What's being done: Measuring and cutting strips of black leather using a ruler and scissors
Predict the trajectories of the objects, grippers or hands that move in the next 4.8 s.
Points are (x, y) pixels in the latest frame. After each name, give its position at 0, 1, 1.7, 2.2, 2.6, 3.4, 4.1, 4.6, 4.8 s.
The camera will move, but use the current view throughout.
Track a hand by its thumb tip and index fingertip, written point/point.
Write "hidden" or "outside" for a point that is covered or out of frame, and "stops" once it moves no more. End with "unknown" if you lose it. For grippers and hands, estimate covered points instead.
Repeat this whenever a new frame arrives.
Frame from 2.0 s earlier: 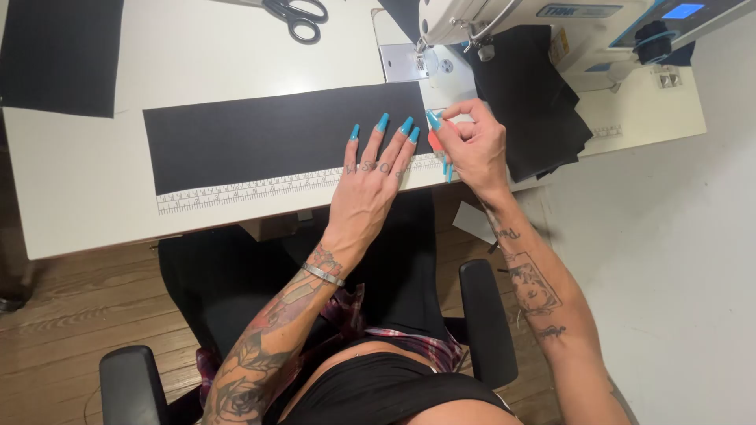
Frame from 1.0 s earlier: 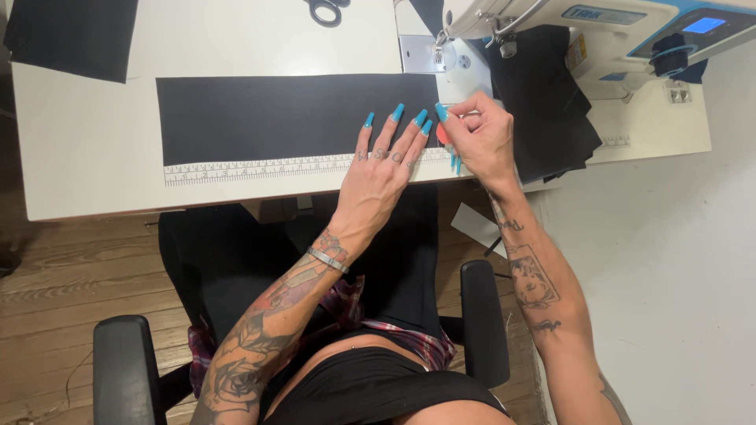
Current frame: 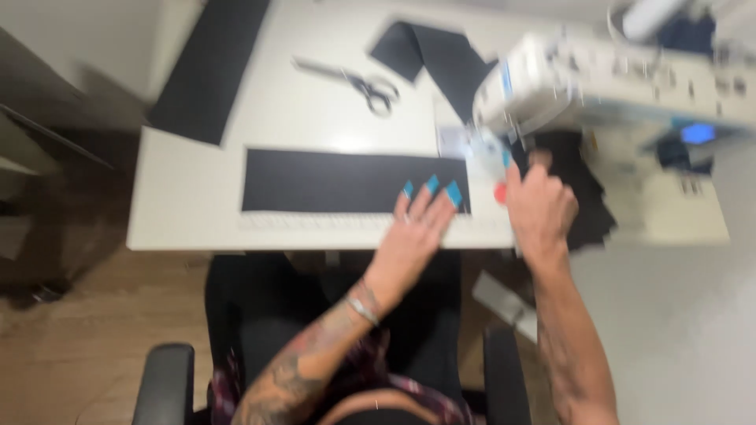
black leather strip: (354, 183) (354, 183) (349, 210) (348, 207) (343, 206) (341, 204) (338, 207) stops
black-handled scissors: (354, 83) (496, 174) (471, 303) (469, 279) (463, 275) (459, 275) (462, 259) (453, 269) (454, 271)
left hand: (439, 222)/(457, 203) (432, 223)/(447, 198) (436, 245)/(440, 220) (425, 241)/(442, 216) (414, 239)/(435, 216) (412, 238)/(434, 215) (407, 245)/(432, 223) (407, 245)/(429, 223) (408, 249)/(425, 224)
right hand: (511, 166)/(532, 183) (515, 189)/(517, 188) (446, 333)/(448, 350) (442, 298)/(443, 314) (443, 297)/(442, 312) (436, 299)/(441, 313) (437, 280)/(441, 301) (435, 298)/(438, 312) (434, 297)/(447, 324)

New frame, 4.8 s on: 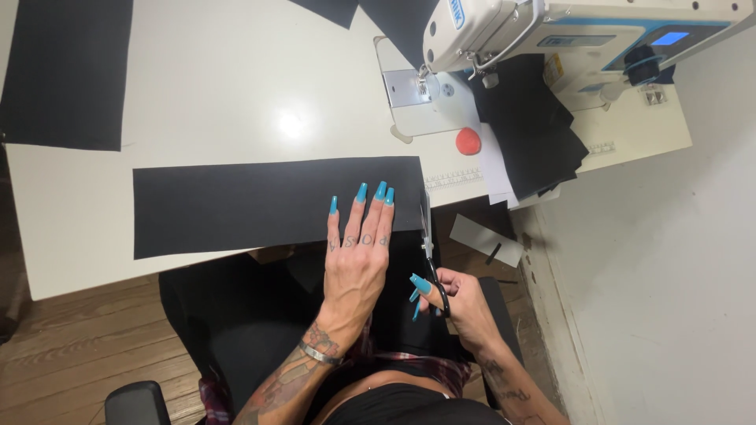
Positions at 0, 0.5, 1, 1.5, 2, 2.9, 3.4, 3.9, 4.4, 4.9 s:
black leather strip: (278, 205) (279, 203) (279, 204) (280, 206) (278, 204) (278, 206) (277, 208) (269, 206) (277, 170) (403, 272)
black-handled scissors: (429, 254) (428, 253) (426, 248) (424, 250) (423, 245) (421, 242) (419, 240) (456, 251) (589, 269) (600, 278)
left hand: (374, 232)/(388, 201) (373, 229)/(391, 201) (372, 231)/(392, 201) (368, 234)/(390, 204) (366, 237)/(388, 207) (369, 244)/(389, 214) (370, 245)/(389, 217) (390, 238)/(385, 203) (471, 291)/(480, 255) (405, 298)/(467, 276)
right hand: (412, 279)/(431, 303) (410, 275)/(414, 292) (409, 272)/(415, 288) (406, 271)/(414, 289) (403, 273)/(413, 287) (398, 265)/(410, 282) (396, 264)/(408, 281) (430, 267)/(437, 283) (537, 285)/(539, 290) (544, 295)/(542, 292)

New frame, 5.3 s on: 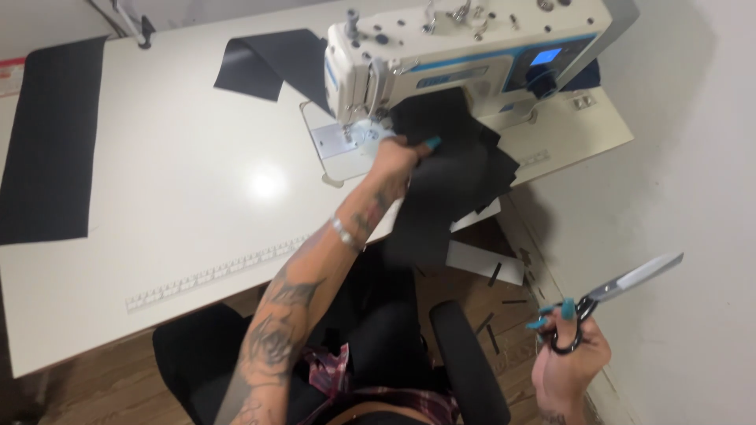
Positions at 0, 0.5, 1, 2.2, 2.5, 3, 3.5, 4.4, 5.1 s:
black leather strip: (439, 189) (449, 145) stops
black leather strip: (52, 139) (52, 139) (52, 139) (113, 163) (202, 227) (236, 199) (247, 211) (243, 211) (243, 207)
black-handled scissors: (597, 296) (564, 289) (514, 276) (241, 78) stops
left hand: (435, 140)/(426, 144) (437, 111)/(399, 107) (392, 235)/(409, 223) (106, 276)/(118, 252) (126, 288)/(154, 279) (97, 266)/(115, 228) (123, 270)/(140, 240) (110, 268)/(126, 244) outside
right hand: (566, 306)/(556, 320) (536, 305)/(529, 317) (483, 283)/(487, 303) (190, 226)/(158, 184) (272, 208)/(275, 196) (333, 205)/(335, 176) (318, 226)/(294, 205) (312, 221)/(297, 214) (380, 424)/(398, 414)

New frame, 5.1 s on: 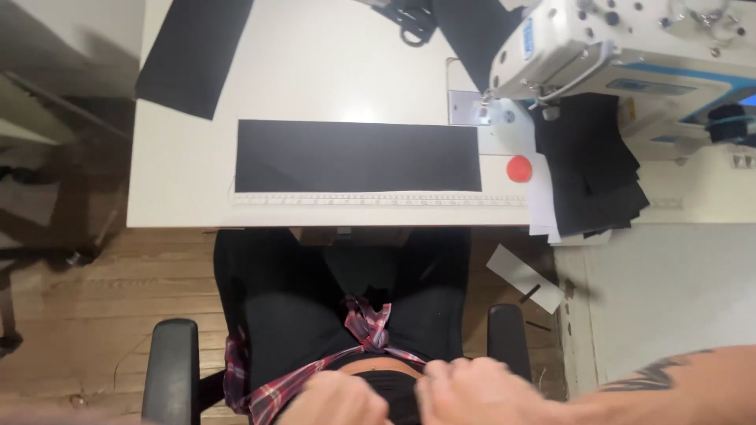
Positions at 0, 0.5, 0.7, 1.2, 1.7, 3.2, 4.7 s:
black leather strip: (358, 157) (358, 157) (358, 157) (358, 157) (352, 152) (343, 146) (339, 151)
right hand: (428, 404)/(442, 401) outside (690, 400)/(690, 389) (496, 212)/(496, 204) (448, 170)/(439, 158) (459, 160)/(452, 140) (454, 165)/(453, 147)

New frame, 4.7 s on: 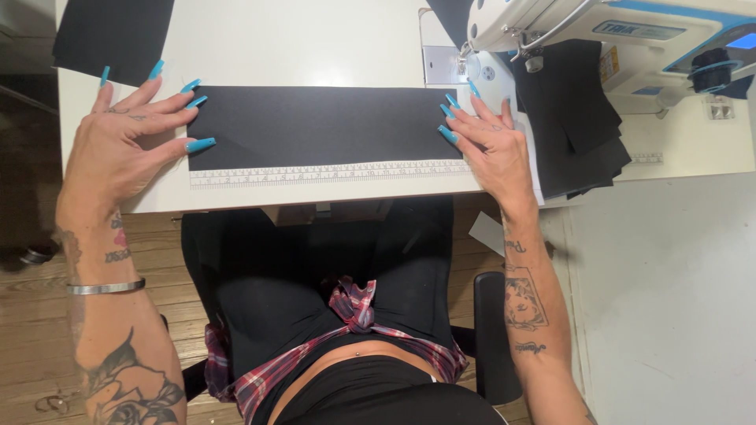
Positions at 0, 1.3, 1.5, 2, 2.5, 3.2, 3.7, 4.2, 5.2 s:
left hand: (200, 144)/(196, 111) (201, 142)/(193, 106) (192, 109)/(187, 81) (394, 199)/(412, 134) (387, 160)/(412, 134) (389, 161)/(412, 138) (383, 163)/(410, 140) stops
right hand: (449, 136)/(447, 116) (449, 134)/(448, 116) (450, 134)/(447, 117) (451, 134)/(447, 117) (508, 119)/(510, 98) (504, 178)/(505, 168) (467, 124)/(467, 123) (464, 124)/(465, 131) (476, 128)/(486, 137)

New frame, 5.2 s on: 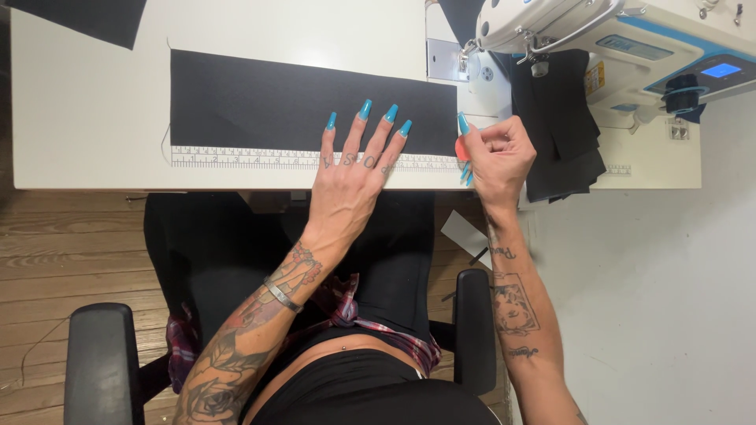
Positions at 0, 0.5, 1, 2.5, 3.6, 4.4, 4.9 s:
black-handled scissors: outside outside outside outside outside outside (348, 286)
left hand: (376, 157)/(407, 130) (379, 157)/(407, 131) (377, 158)/(406, 130) (384, 156)/(410, 130) (358, 91)/(372, 11) outside (247, 273)/(265, 306)
right hand: (473, 127)/(482, 136) (462, 131)/(481, 127) (461, 131)/(472, 132) (462, 142)/(468, 143) (515, 189)/(528, 179) unknown

